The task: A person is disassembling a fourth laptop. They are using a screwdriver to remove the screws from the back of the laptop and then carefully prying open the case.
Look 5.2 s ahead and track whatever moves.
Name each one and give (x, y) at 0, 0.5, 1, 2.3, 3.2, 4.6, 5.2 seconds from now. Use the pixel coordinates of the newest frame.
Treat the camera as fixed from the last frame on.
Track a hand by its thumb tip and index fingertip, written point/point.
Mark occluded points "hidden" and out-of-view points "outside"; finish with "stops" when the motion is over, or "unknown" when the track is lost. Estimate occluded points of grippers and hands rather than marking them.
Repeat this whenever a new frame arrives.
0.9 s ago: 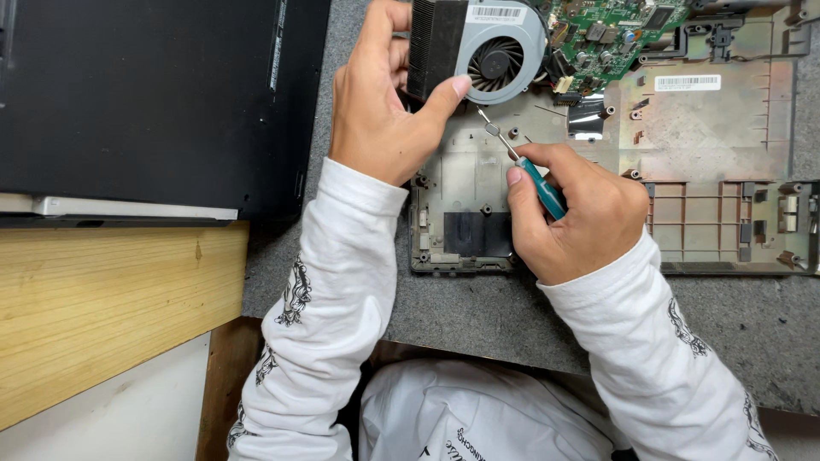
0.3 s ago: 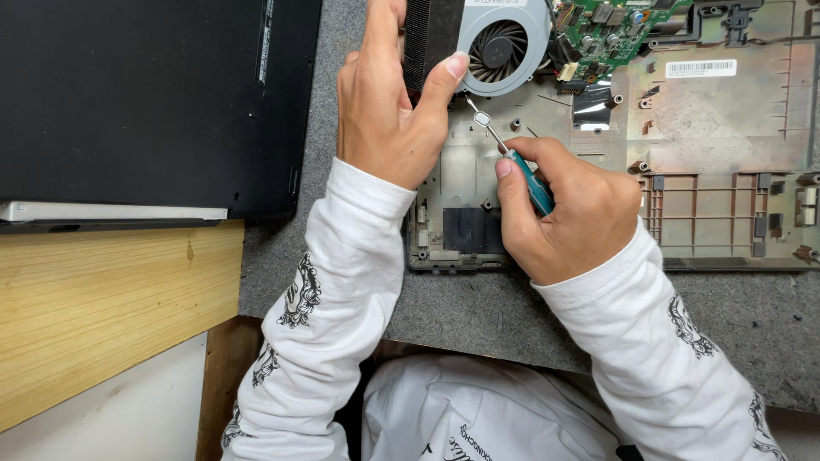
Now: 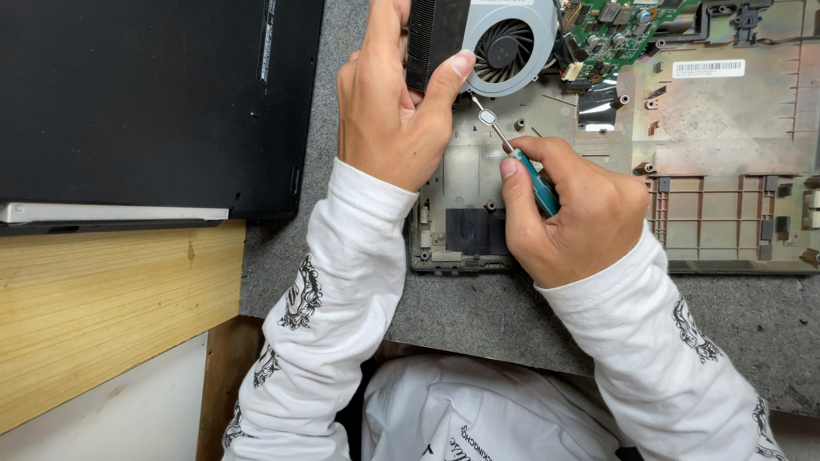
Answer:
teal-handled screwdriver: (518, 155) (516, 153) (513, 153) (550, 150) (566, 145) (596, 162) (592, 162)
left hand: (461, 57)/(433, 17) (462, 61)/(437, 22) (463, 61)/(439, 12) (471, 55)/(425, 1) (516, 83)/(524, 70) (526, 92)/(531, 106) (518, 87)/(535, 75)
right hand: (517, 160)/(516, 147) (513, 159)/(516, 146) (513, 159)/(513, 150) (541, 157)/(557, 158) (573, 146)/(544, 159) (596, 153)/(596, 165) (590, 157)/(590, 158)

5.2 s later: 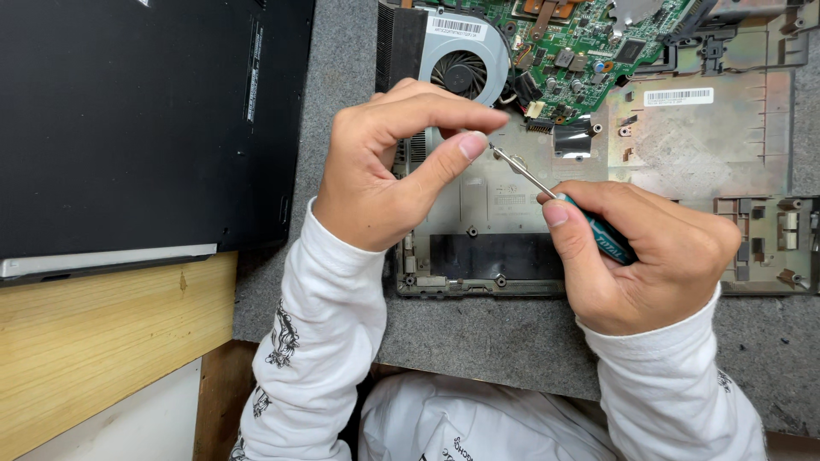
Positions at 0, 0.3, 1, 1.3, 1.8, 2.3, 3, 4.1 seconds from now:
teal-handled screwdriver: (561, 199) (561, 198) (561, 198) (565, 197) (556, 194) (555, 196) (555, 197) (501, 202)
left hand: (481, 136)/(498, 124) (485, 137)/(495, 137) (491, 131)/(503, 132) (493, 130)/(507, 126) (495, 123)/(510, 111) (487, 122)/(512, 101) (493, 130)/(508, 125) (440, 106)/(402, 79)
right hand: (559, 194)/(559, 195) (558, 195)/(558, 196) (558, 198)/(552, 199) (563, 195)/(555, 197) (559, 195)/(533, 208) (562, 198)/(536, 212) (561, 202)/(535, 214) (498, 202)/(507, 211)

